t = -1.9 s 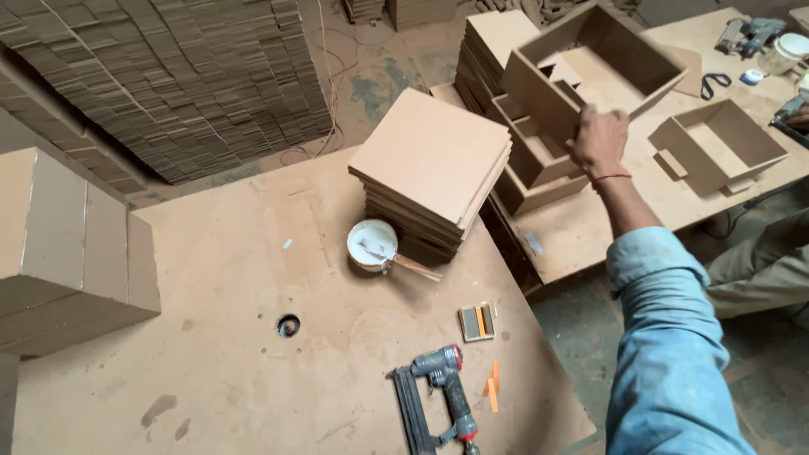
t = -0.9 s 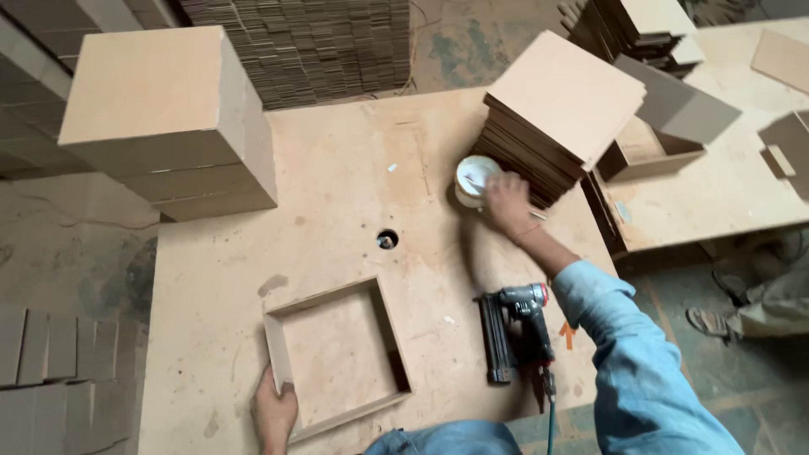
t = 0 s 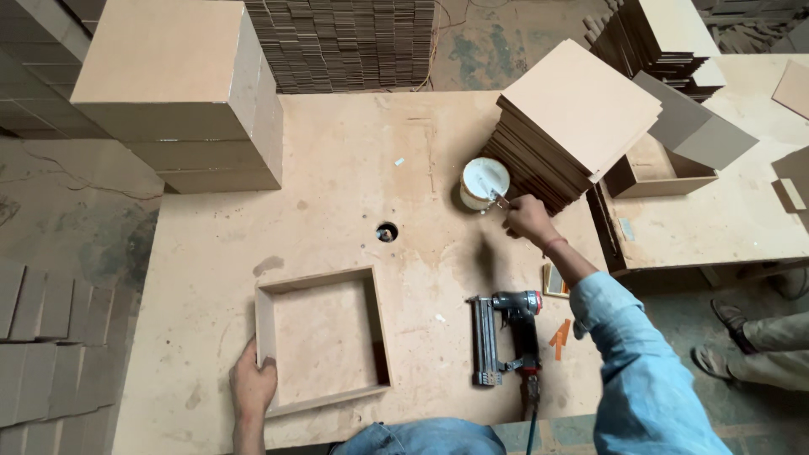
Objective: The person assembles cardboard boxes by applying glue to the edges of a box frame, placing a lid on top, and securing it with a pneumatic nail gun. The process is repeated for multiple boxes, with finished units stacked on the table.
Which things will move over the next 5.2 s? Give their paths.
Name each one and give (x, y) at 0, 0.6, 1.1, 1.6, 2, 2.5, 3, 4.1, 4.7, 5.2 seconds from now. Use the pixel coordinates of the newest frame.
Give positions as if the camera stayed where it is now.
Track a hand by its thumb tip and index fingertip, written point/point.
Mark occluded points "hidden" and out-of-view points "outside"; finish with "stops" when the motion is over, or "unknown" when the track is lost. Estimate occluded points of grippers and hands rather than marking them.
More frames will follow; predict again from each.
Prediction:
square open box frame: (324, 339) (322, 335) (322, 337) (319, 338) (322, 337) (316, 354) (311, 353) (309, 359) (319, 359) (319, 359)
glue spreader with wooden handle: (503, 202) (533, 224) (397, 275) (398, 281) (435, 381) (359, 436) (316, 453) outside (301, 452) (283, 448)
left hand: (268, 357)/(262, 329) (271, 353)/(263, 322) (269, 349)/(259, 316) (267, 351)/(259, 320) (272, 345)/(261, 321) (231, 363)/(228, 328) (257, 388)/(257, 360) (256, 405)/(252, 375) (234, 407)/(228, 404) (211, 416)/(212, 398)
right hand: (506, 211)/(502, 213) (536, 227)/(531, 236) (409, 290)/(397, 275) (414, 293)/(396, 278) (445, 396)/(429, 382) outside/(354, 449) outside outside outside outside

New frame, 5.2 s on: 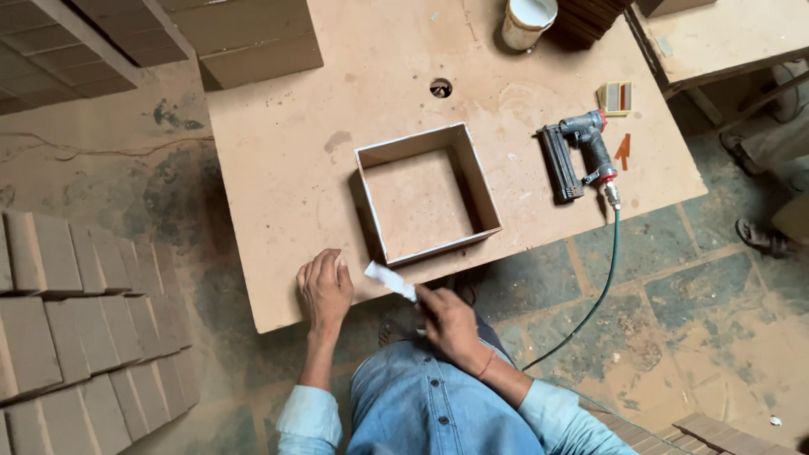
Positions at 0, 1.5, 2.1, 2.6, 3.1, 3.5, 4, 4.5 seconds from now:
square open box frame: (426, 193) (441, 171) (448, 232) (450, 234) stops
glue spreader with wooden handle: (404, 288) (571, 19) stops
square board lid: hidden outside (436, 158) (437, 174) stops
left hand: (343, 263)/(338, 249) (446, 205)/(433, 186) (429, 238)/(378, 198) (430, 242)/(388, 213) (429, 244)/(392, 217) (424, 246)/(392, 221) stops
right hand: (428, 314)/(420, 288) outside (499, 156)/(495, 144) (489, 159)/(491, 142) (508, 180)/(507, 163) (511, 210)/(507, 199) (536, 200)/(531, 179) (596, 158)/(592, 153)

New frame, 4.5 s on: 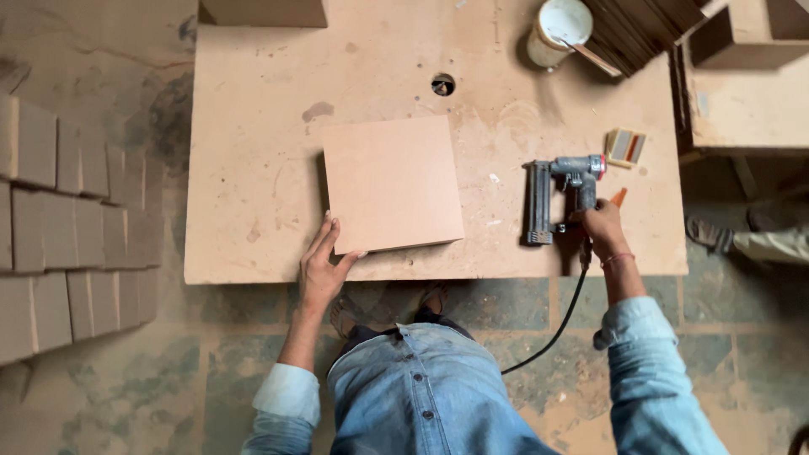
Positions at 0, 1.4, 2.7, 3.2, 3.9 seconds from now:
square open box frame: (398, 248) (385, 191) (376, 192) (385, 188) (383, 218)
square board lid: (393, 185) (391, 185) (387, 184) (390, 183) (385, 214)
pneumatic nail gun: (564, 196) (477, 275) (386, 279) (469, 275) (573, 225)
left hand: (360, 251)/(336, 219) (367, 254)/(342, 220) (346, 255)/(344, 220) (361, 220)/(352, 194) (463, 193)/(459, 168)
right hand: (568, 210)/(567, 202) (474, 308)/(478, 289) (386, 316)/(388, 290) (462, 308)/(470, 302) (579, 255)/(575, 245)

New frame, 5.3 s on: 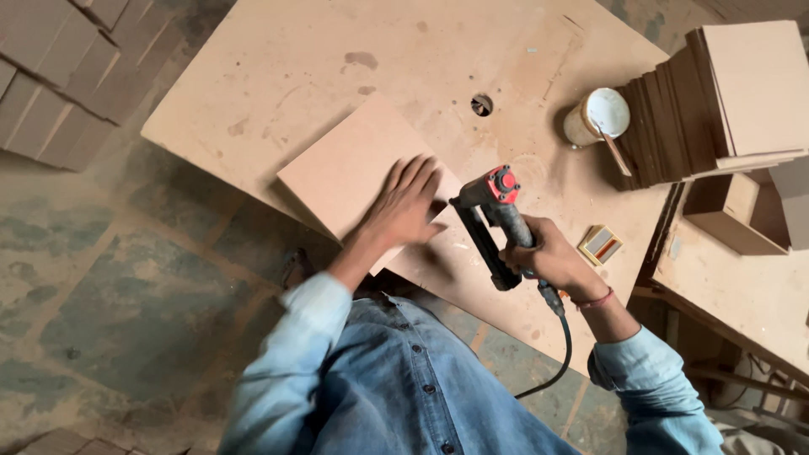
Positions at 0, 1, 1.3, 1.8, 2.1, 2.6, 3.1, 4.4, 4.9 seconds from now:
square open box frame: (364, 185) (368, 189) (369, 188) (349, 176) (354, 144) (382, 174) stops
square board lid: (367, 179) (373, 180) (373, 182) (353, 171) (354, 139) (384, 169) stops
pneumatic nail gun: (493, 221) (447, 260) (441, 267) (490, 254) (512, 249) (521, 206) (514, 187) (464, 251) (482, 261)
left hand: (439, 225)/(436, 172) (385, 268)/(358, 229) (385, 267)/(356, 230) (271, 203)/(270, 170) (349, 137)/(287, 90) (443, 212)/(438, 171) (436, 215)/(436, 172) (393, 221)/(398, 191) (369, 233)/(369, 178)
right hand: (505, 256)/(498, 234) (467, 296)/(448, 264) (459, 303)/(438, 270) (503, 290)/(495, 272) (517, 283)/(508, 254) (529, 238)/(524, 222) (521, 218)/(519, 204) (481, 288)/(465, 258) (499, 298)/(486, 273)

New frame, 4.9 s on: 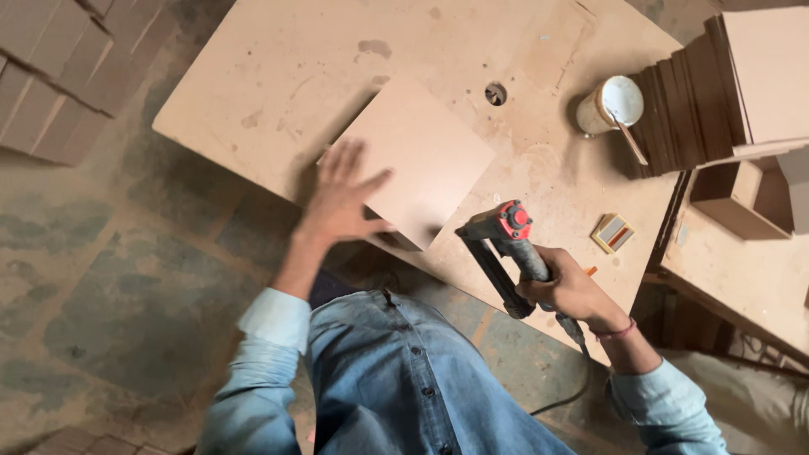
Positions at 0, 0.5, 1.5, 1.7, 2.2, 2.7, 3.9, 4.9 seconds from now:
square open box frame: (404, 166) (406, 172) (408, 172) (409, 170) (408, 171) (410, 144) (432, 157) (433, 159)
square board lid: (407, 161) (408, 168) (411, 166) (411, 165) (409, 167) (415, 139) (434, 154) (438, 156)
pneumatic nail gun: (504, 253) (503, 283) (478, 270) (480, 279) (488, 293) (509, 286) (516, 255) (472, 253)
left hand: (389, 227)/(388, 171) (423, 273)/(428, 230) (420, 251)/(425, 237) (418, 249)/(429, 235) (411, 251)/(416, 227) (387, 170)/(371, 126) (447, 221)/(455, 203) (407, 211)/(417, 198)
right hand: (523, 289)/(508, 265) (498, 317)/(498, 291) (486, 310)/(480, 277) (489, 320)/(481, 285) (479, 324)/(482, 316) (503, 301)/(499, 290) (516, 287)/(510, 260) (465, 285)/(467, 258)

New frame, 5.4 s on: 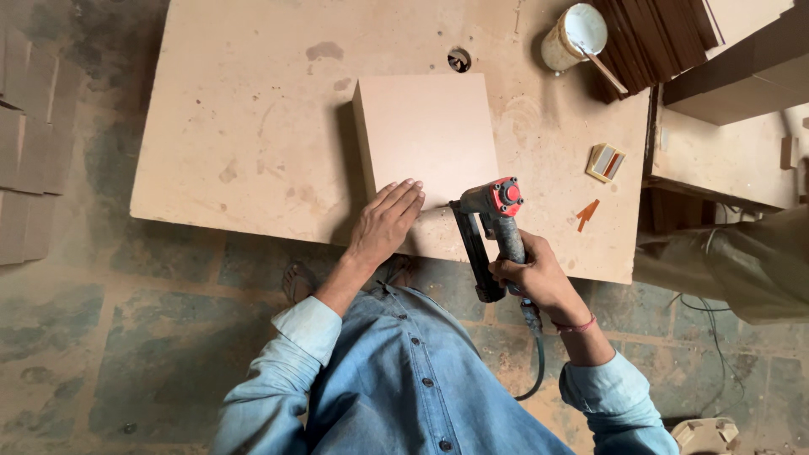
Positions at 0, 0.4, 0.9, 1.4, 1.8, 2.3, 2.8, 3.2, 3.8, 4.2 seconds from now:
pneumatic nail gun: (490, 233) (446, 237) (507, 237) (522, 243) (506, 237) (512, 236) (515, 238) (513, 236) stops
orange nail strip: (583, 221) (583, 221) (583, 221) (583, 221) (583, 221) (568, 229) (515, 215) (503, 208) stops
left hand: (413, 210)/(421, 193) (376, 209)/(387, 190) (408, 237)/(413, 223) (488, 264)/(473, 287) (464, 295)/(453, 317) (473, 298)/(460, 318) (485, 296)/(465, 317) (482, 294)/(463, 314) (485, 288)/(470, 308) (483, 282)/(471, 301)
right hand: (496, 266)/(486, 240) (453, 273)/(445, 245) (506, 266)/(502, 240) (540, 250)/(531, 242) (582, 227)/(586, 230) (572, 228)/(565, 234) (517, 215)/(517, 212) (512, 199)/(514, 197) (512, 207)/(521, 197) (508, 204)/(525, 198)

